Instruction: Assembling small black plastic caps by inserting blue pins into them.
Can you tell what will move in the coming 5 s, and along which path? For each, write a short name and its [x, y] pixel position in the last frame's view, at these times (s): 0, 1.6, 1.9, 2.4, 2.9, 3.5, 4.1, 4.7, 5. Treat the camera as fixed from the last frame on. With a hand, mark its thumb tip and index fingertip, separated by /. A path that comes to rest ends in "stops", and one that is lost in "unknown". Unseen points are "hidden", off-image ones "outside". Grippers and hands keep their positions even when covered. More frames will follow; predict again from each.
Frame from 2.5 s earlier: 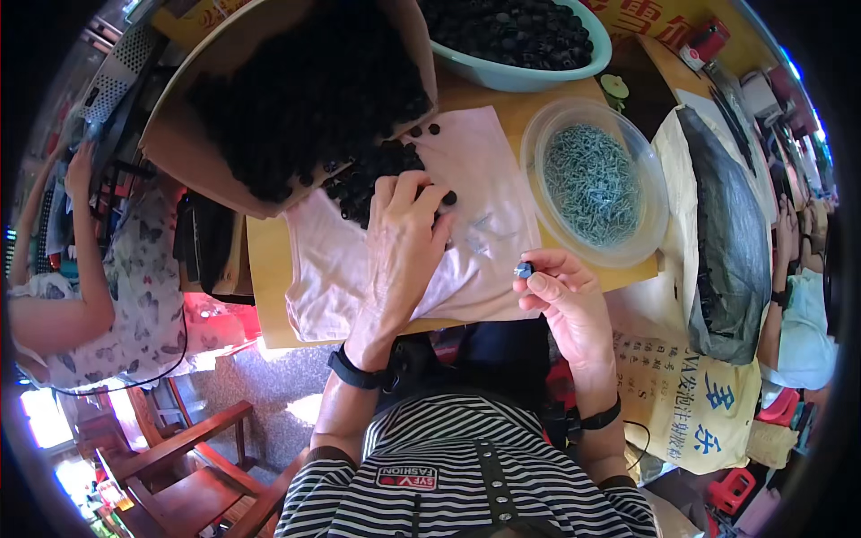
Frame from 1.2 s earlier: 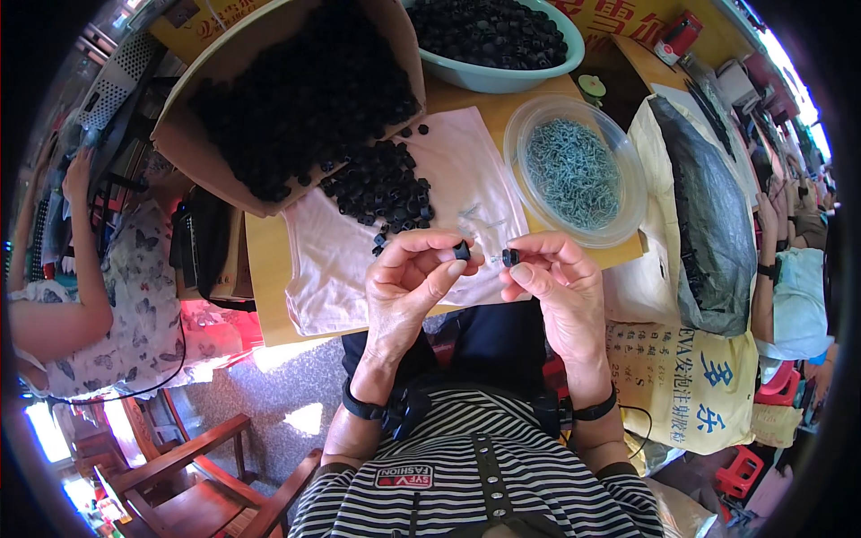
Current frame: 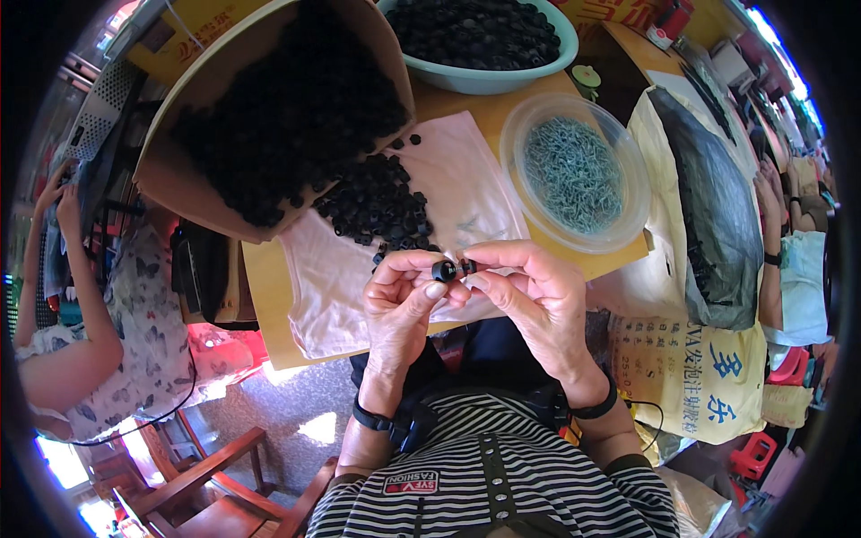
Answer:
black plastic insert with pin: [468, 266] [547, 249] [525, 262] [497, 274] [494, 276] [497, 275] [492, 272] [481, 272] [476, 272]
black plastic cap: [444, 270] hidden [483, 277] [477, 274] [483, 276] [488, 276] [486, 273] [477, 273] [472, 272]
right hand: [481, 283]/[473, 255] [558, 257]/[540, 230] [535, 278]/[531, 247] [514, 288]/[509, 262] [511, 292]/[504, 268] [516, 288]/[509, 268] [507, 281]/[497, 257] [487, 283]/[483, 253] [483, 280]/[480, 258]

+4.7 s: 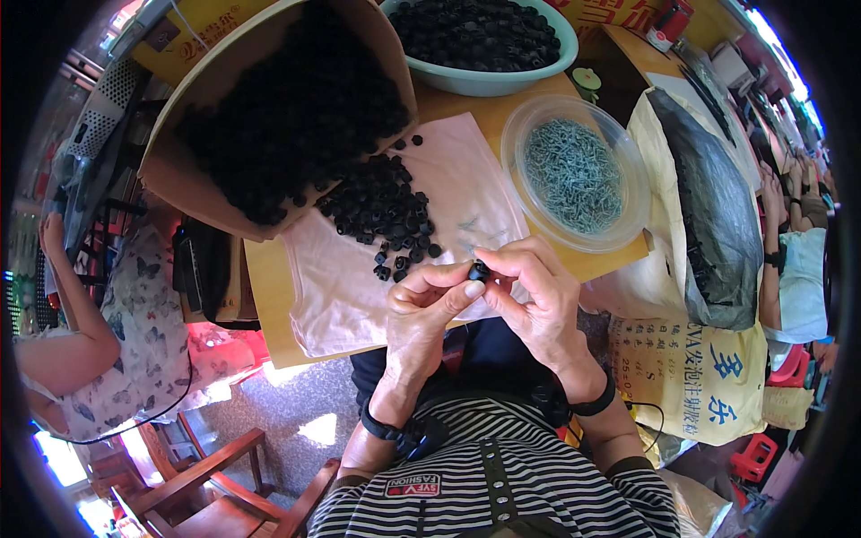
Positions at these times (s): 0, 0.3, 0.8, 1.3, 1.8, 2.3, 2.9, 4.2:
black plastic insert with pin: [482, 272] [477, 272] [460, 245] hidden hidden hidden hidden hidden
black plastic cap: [478, 273] [472, 272] [456, 245] hidden hidden hidden hidden hidden
left hand: [472, 291]/[464, 270] [467, 289]/[460, 269] [450, 266]/[449, 245] [376, 276]/[372, 255] [458, 243]/[455, 223] [502, 183]/[496, 167] [471, 225]/[468, 204] [498, 309]/[508, 285]
right hand: [487, 283]/[484, 253] [483, 280]/[480, 258] [470, 251]/[471, 231] [487, 46]/[498, 33] [546, 233]/[555, 202] [569, 230]/[574, 211] [564, 224]/[575, 195] [559, 195]/[553, 175]

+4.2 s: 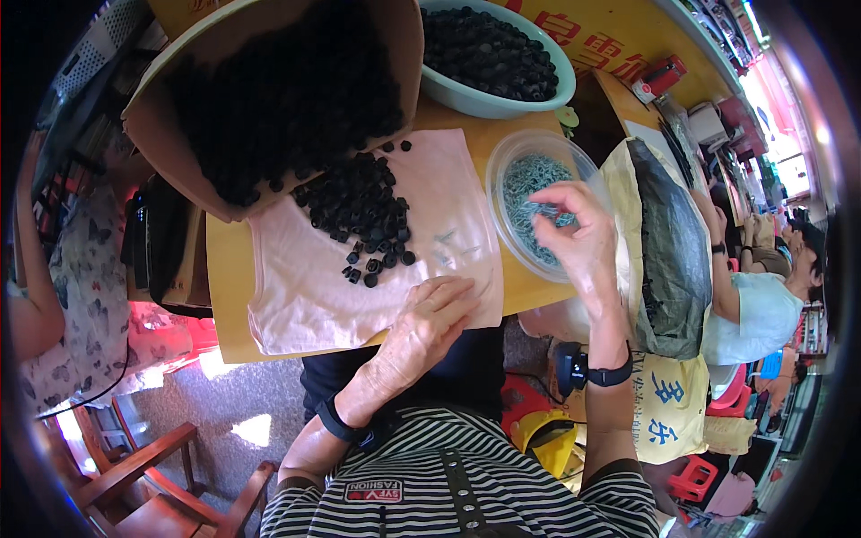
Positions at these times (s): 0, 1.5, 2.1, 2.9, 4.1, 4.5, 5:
bunch of blue pins: [545, 213] [443, 238] stops
black plastic insert: hidden hidden hidden [355, 257] [387, 297] [394, 312] [426, 299]
left hand: [463, 322]/[476, 299] [384, 308]/[387, 290] [338, 282]/[336, 272] [355, 267]/[348, 259] [381, 309]/[368, 294] [392, 329]/[382, 309] [406, 309]/[417, 292]
right hand: [538, 221]/[537, 202] [458, 222]/[450, 202] [457, 250]/[460, 242] [640, 525]/[739, 524] [532, 503]/[585, 489] [425, 322]/[421, 302] [432, 313]/[424, 292]

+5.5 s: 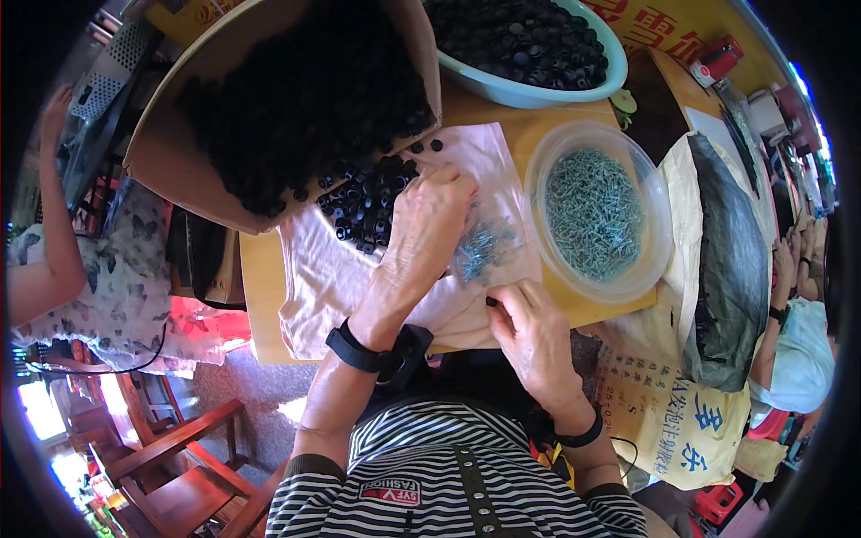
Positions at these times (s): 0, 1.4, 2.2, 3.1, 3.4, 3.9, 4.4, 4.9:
black plastic insert: [491, 300] [498, 300] [475, 317] [484, 311] [477, 314] [481, 315] [460, 308] [480, 307]
black plastic cap: hidden hidden hidden hidden hidden [432, 245] [428, 307] [445, 312]
left hand: [469, 198]/[470, 191] [463, 263]/[465, 239] [447, 332]/[444, 312] [440, 303]/[439, 280] [432, 257]/[428, 236] [427, 261]/[418, 244] [424, 325]/[414, 296] [440, 332]/[432, 301]
right hand: [495, 313]/[499, 301] [502, 314]/[501, 291] [489, 322]/[468, 300] [490, 322]/[485, 305] [484, 321]/[479, 306] [482, 325]/[479, 308] [466, 325]/[461, 293] [494, 314]/[478, 286]

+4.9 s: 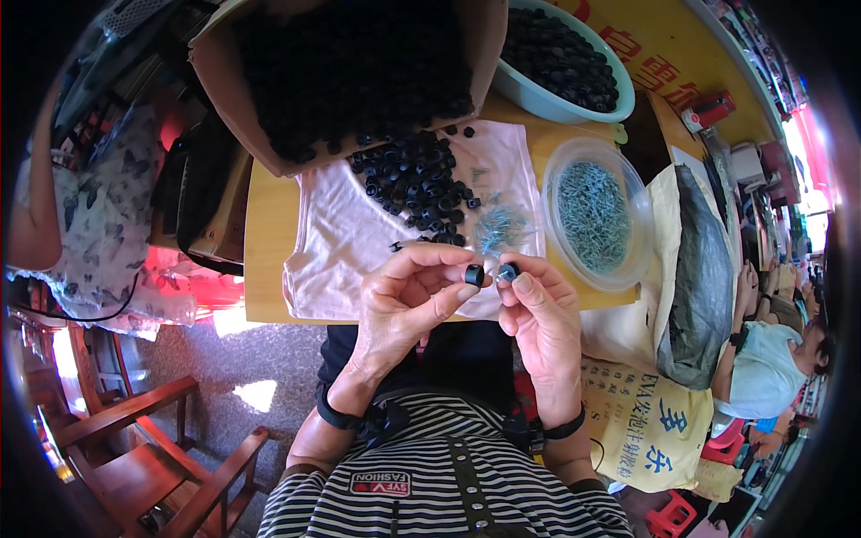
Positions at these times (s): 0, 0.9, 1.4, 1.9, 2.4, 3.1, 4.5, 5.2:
black plastic insert: [507, 272] [504, 278] [501, 280] [492, 282] [492, 270] [490, 282] hidden hidden
left hand: [465, 294]/[463, 261] [468, 298]/[465, 267] [472, 301]/[470, 275] [473, 303]/[472, 277] [480, 292]/[476, 270] [475, 299]/[472, 278] [373, 232]/[374, 228] [380, 255]/[381, 245]
right hand: [522, 277]/[505, 254] [509, 295]/[514, 266] [504, 298]/[512, 268] [506, 295]/[504, 266] [490, 293]/[502, 250] [492, 289]/[500, 261] [563, 25]/[570, 20] [469, 277]/[473, 272]

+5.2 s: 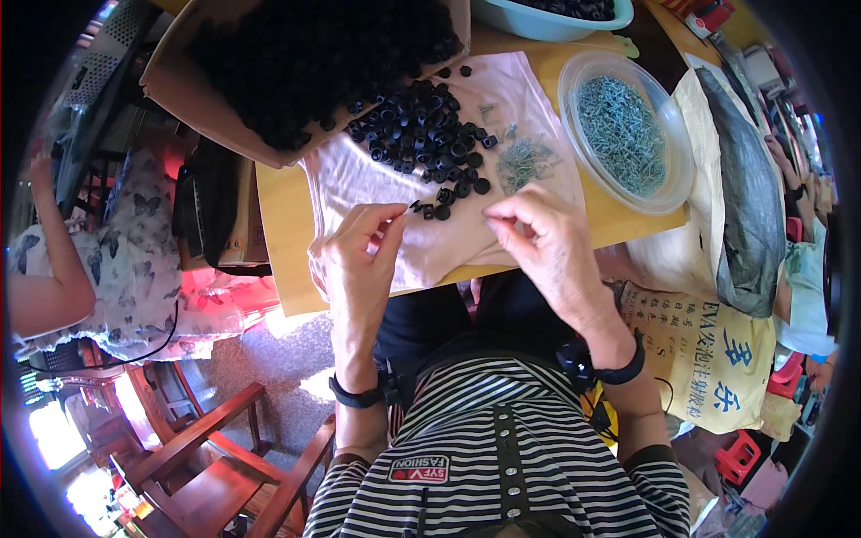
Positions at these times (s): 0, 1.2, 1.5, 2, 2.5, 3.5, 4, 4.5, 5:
black plastic insert: [414, 206] [548, 228] [540, 229] [542, 226] [553, 213] [495, 227] [500, 240] [502, 237] [504, 221]
black plastic cap: hidden hidden hidden hidden hidden hidden [427, 212] [427, 216] [462, 231]
left hand: [402, 219]/[400, 209] [487, 153]/[489, 138] [481, 115]/[477, 107] [489, 112]/[489, 105] [491, 183]/[492, 167] [478, 249]/[472, 231] [428, 234]/[421, 209] [429, 231]/[421, 211] [462, 250]/[453, 201]
right hand: [500, 223]/[503, 217] [552, 244]/[559, 225] [545, 243]/[549, 226] [548, 240]/[550, 224] [567, 224]/[550, 196] [512, 235]/[493, 215] [509, 250]/[498, 230] [511, 247]/[502, 228] [515, 239]/[502, 212]

